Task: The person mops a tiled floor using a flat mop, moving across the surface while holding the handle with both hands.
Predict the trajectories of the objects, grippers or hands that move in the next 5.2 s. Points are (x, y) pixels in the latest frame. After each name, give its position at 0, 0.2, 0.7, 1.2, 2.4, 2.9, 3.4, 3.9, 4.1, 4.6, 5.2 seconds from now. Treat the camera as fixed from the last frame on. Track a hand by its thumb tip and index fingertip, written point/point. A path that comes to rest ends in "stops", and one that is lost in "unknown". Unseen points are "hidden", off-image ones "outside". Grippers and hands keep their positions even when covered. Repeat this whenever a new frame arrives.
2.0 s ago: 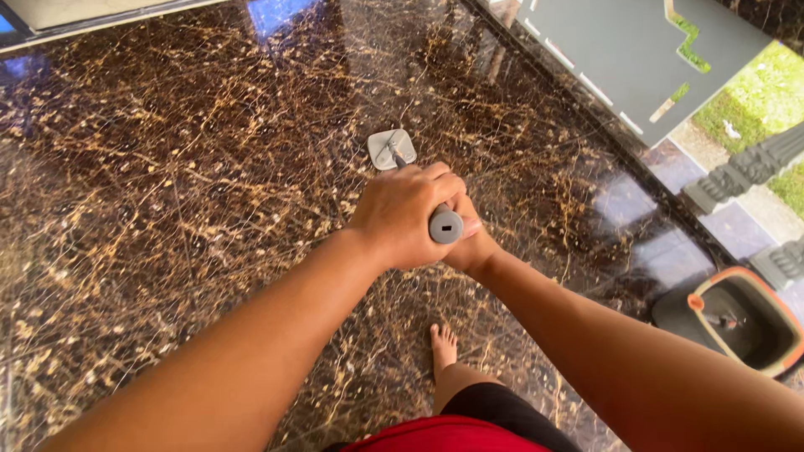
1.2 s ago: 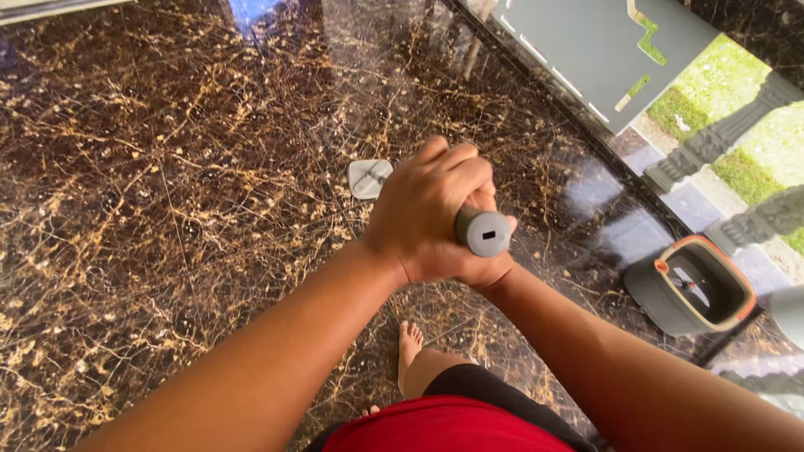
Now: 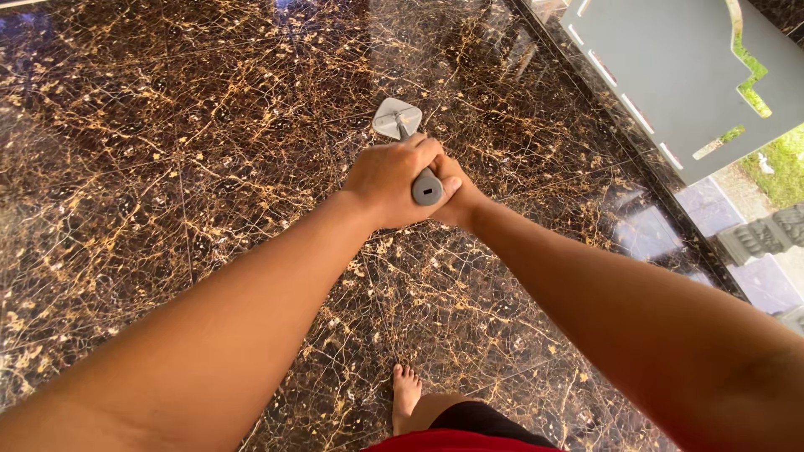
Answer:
grey flat mop: (403, 132) (391, 156) (316, 266) (186, 301) (382, 139) (291, 236) outside (171, 315) (275, 250) (367, 165) (309, 191)
left hand: (456, 185)/(431, 170) (443, 213)/(418, 198) (392, 374)/(368, 355) outside/(231, 425) (453, 208)/(439, 160) (401, 335)/(370, 299) outside (290, 446)/(245, 411) (353, 364)/(339, 316) (441, 231)/(415, 192) (393, 263)/(355, 227)
right hand: (402, 200)/(401, 179) (389, 228)/(390, 215) (337, 369)/(346, 317) (295, 344)/(312, 310) (405, 159)/(391, 163) (320, 283)/(333, 249) (243, 445)/(269, 378) (265, 366)/(265, 325) (313, 333)/(304, 300) (386, 232)/(376, 207) (333, 268)/(321, 246)

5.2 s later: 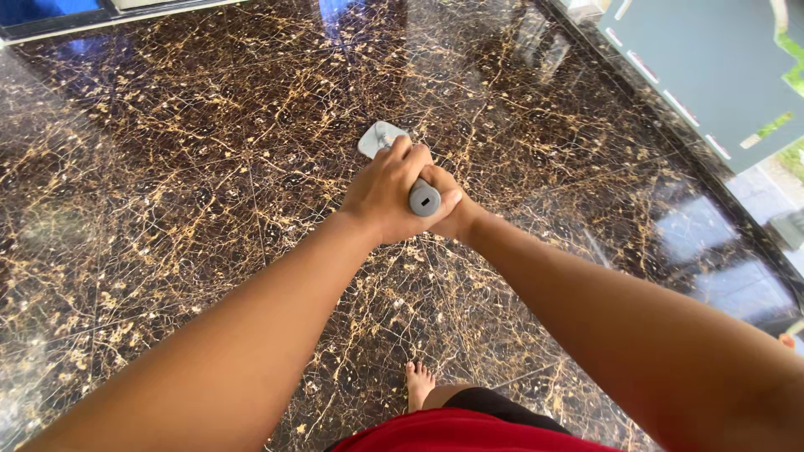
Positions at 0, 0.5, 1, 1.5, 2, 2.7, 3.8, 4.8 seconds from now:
grey flat mop: (384, 142) (305, 242) (277, 276) (383, 163) (363, 123) (281, 201) (211, 239) (263, 145)
left hand: (457, 201)/(422, 173) (419, 317)/(381, 276) (403, 317)/(379, 304) (469, 224)/(455, 175) (428, 170)/(409, 139) (346, 253)/(327, 248) (306, 215)/(296, 227) (318, 185)/(297, 166)
right hand: (399, 213)/(390, 193) (358, 307)/(356, 287) (359, 320)/(357, 284) (410, 248)/(399, 202) (378, 190)/(368, 166) (320, 268)/(319, 261) (280, 247)/(278, 217) (283, 206)/(279, 172)

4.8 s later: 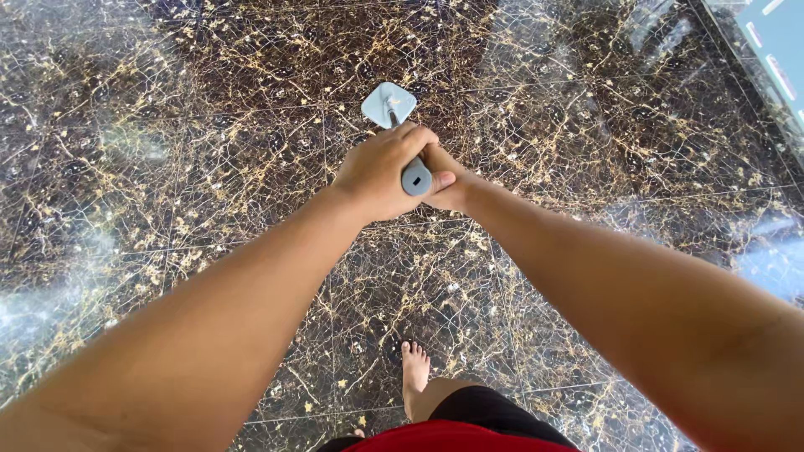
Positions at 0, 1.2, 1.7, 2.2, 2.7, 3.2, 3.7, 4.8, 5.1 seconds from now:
grey flat mop: (394, 119) (140, 386) (235, 211) (253, 128) (206, 196) outside (20, 357) (75, 201) (32, 229)
left hand: (452, 178)/(429, 151) outside (306, 289)/(264, 295) (314, 202)/(292, 185) (295, 309)/(267, 282) outside outside (151, 294)/(136, 281) (115, 307)/(101, 301)
right hand: (393, 187)/(394, 149) (273, 344)/(283, 309) (319, 247)/(326, 234) (298, 182)/(288, 164) (246, 282)/(243, 244) (146, 349)/(165, 321) (179, 346)/(193, 318) (103, 242)/(130, 235) (124, 264)/(119, 231)

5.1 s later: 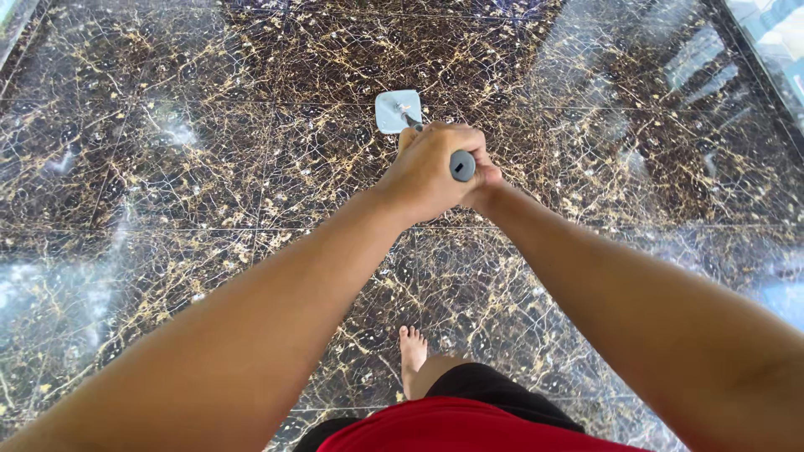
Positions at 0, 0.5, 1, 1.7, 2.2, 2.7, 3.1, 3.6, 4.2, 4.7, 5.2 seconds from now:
grey flat mop: (411, 122) (395, 254) (365, 281) (357, 139) (346, 126) (321, 184) (293, 308) (267, 295) (319, 160) (320, 128) (290, 179)
left hand: (498, 175)/(478, 173) (604, 325)/(556, 324) (539, 385)/(485, 399) (436, 196)/(417, 192) (406, 191)/(391, 183) (413, 253)/(396, 253) (477, 380)/(427, 372) (401, 354)/(355, 372) (408, 238)/(393, 225) (393, 192)/(376, 186) (390, 240)/(377, 233)
right hand: (460, 157)/(435, 138) (458, 261)/(453, 240) (421, 289)/(421, 273) (369, 182)/(368, 178) (348, 185)/(347, 165) (359, 246)/(361, 212) (406, 258)/(391, 246) (354, 267)/(354, 257) (391, 234)/(346, 209) (341, 151)/(335, 151) (377, 243)/(330, 213)

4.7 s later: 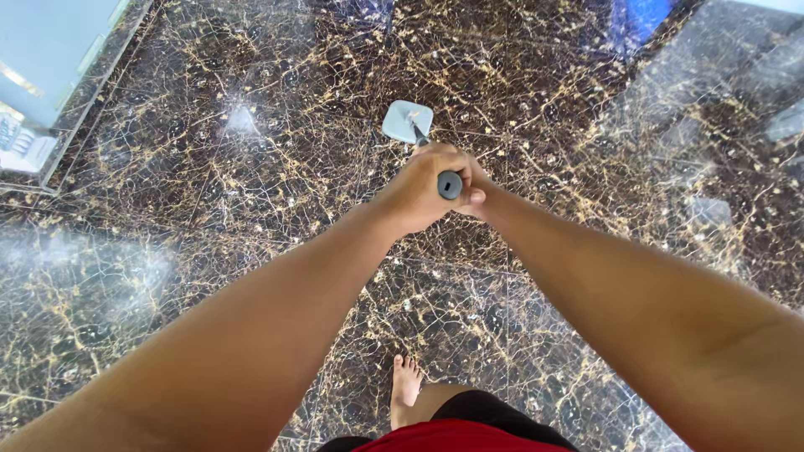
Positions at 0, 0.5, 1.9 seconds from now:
grey flat mop: (418, 134) (395, 175) (335, 206)
left hand: (480, 202)/(464, 194) (477, 244)/(464, 237) (397, 264)/(379, 261)
right hand: (429, 158)/(423, 157) (465, 245)/(422, 212) (404, 263)/(368, 240)

